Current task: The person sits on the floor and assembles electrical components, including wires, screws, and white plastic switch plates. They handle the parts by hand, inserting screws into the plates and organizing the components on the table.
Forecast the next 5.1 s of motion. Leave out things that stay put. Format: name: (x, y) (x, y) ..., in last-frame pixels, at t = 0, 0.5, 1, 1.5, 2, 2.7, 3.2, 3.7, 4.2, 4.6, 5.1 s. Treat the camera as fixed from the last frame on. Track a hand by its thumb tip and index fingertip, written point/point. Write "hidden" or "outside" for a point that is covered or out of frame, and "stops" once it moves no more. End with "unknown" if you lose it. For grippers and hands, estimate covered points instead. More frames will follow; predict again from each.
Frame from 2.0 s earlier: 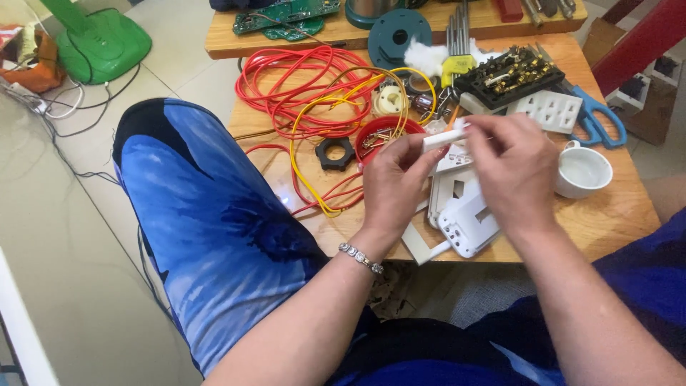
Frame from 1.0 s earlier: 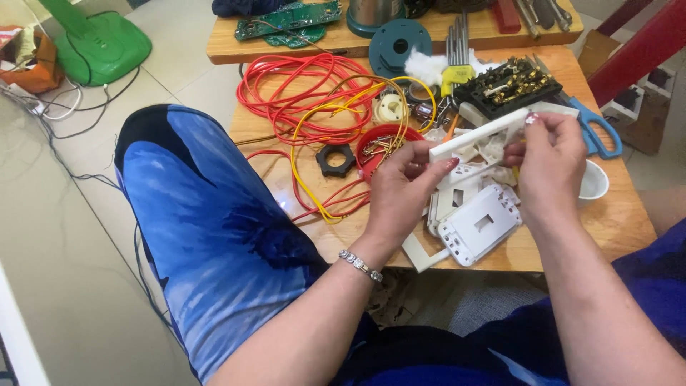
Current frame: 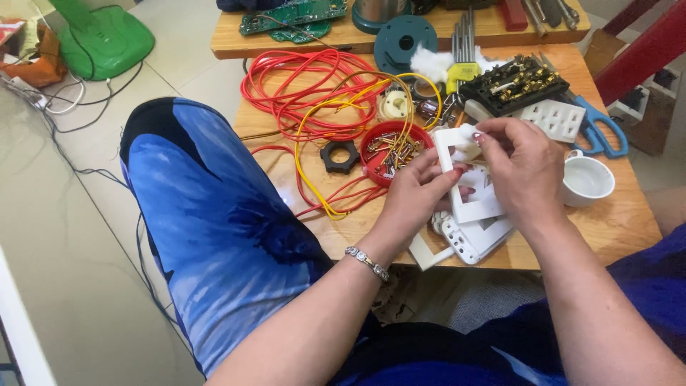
small white cotton wad: (469, 133) (476, 130) (466, 131) (463, 131) (459, 131) (496, 131) (515, 116) (488, 130) (480, 128) (476, 127) (473, 125)
right hand: (485, 141)/(481, 130) (486, 136)/(488, 131) (479, 138)/(474, 128) (472, 135)/(469, 127) (470, 135)/(466, 127) (505, 131)/(503, 133) (532, 118)/(530, 114) (502, 130)/(493, 122) (489, 132)/(489, 124) (487, 130)/(484, 126) (481, 129)/(481, 127)

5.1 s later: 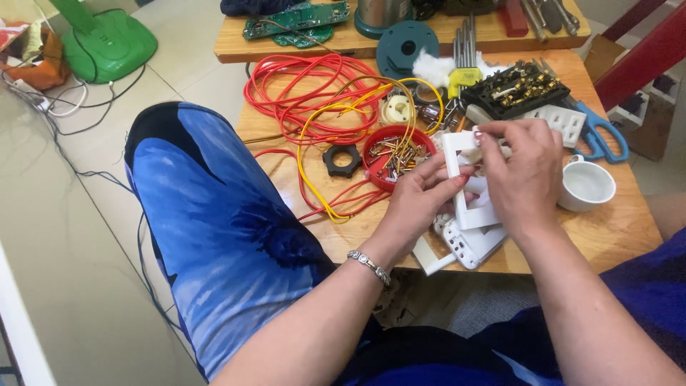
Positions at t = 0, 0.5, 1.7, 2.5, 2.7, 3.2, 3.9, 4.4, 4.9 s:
white rectangular switch plate frame: (472, 179) (472, 189) (490, 160) (464, 155) (469, 155) (475, 169) stops
small white cotton wad: (476, 132) (470, 136) (517, 119) (499, 119) hidden hidden hidden hidden hidden
left hand: (460, 180)/(458, 152) (472, 195)/(467, 169) (467, 180)/(476, 172) (450, 169)/(426, 114) (458, 174)/(425, 124) (446, 162)/(454, 148) (445, 168)/(454, 146) stops
right hand: (484, 136)/(485, 133) (481, 145)/(475, 135) (527, 123)/(522, 117) (509, 125)/(505, 117) (507, 125)/(501, 115) (505, 127)/(502, 120) (492, 136)/(491, 127) (486, 134)/(487, 132) (489, 132)/(494, 131)

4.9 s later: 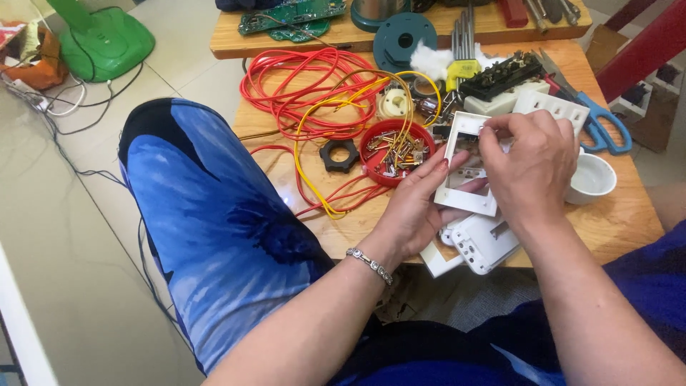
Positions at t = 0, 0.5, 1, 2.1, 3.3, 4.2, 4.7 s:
small white cotton wad: hidden hidden hidden hidden (460, 151) (466, 139) (468, 128)
right hand: (489, 128)/(494, 126) (460, 141)/(463, 139) (462, 138)/(465, 138) (455, 158)/(454, 158) (470, 154)/(466, 148) (472, 137)/(477, 129) (476, 127)/(477, 125)

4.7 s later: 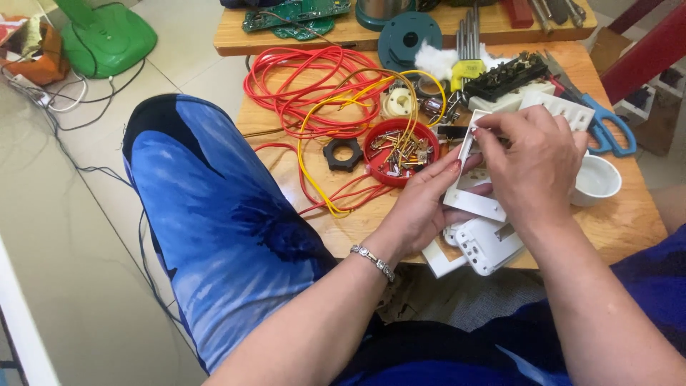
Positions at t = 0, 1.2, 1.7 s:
small white cotton wad: (474, 128) (459, 150) (456, 156)
right hand: (481, 127)/(482, 125) (463, 150)/(469, 150) (465, 161)/(463, 158)

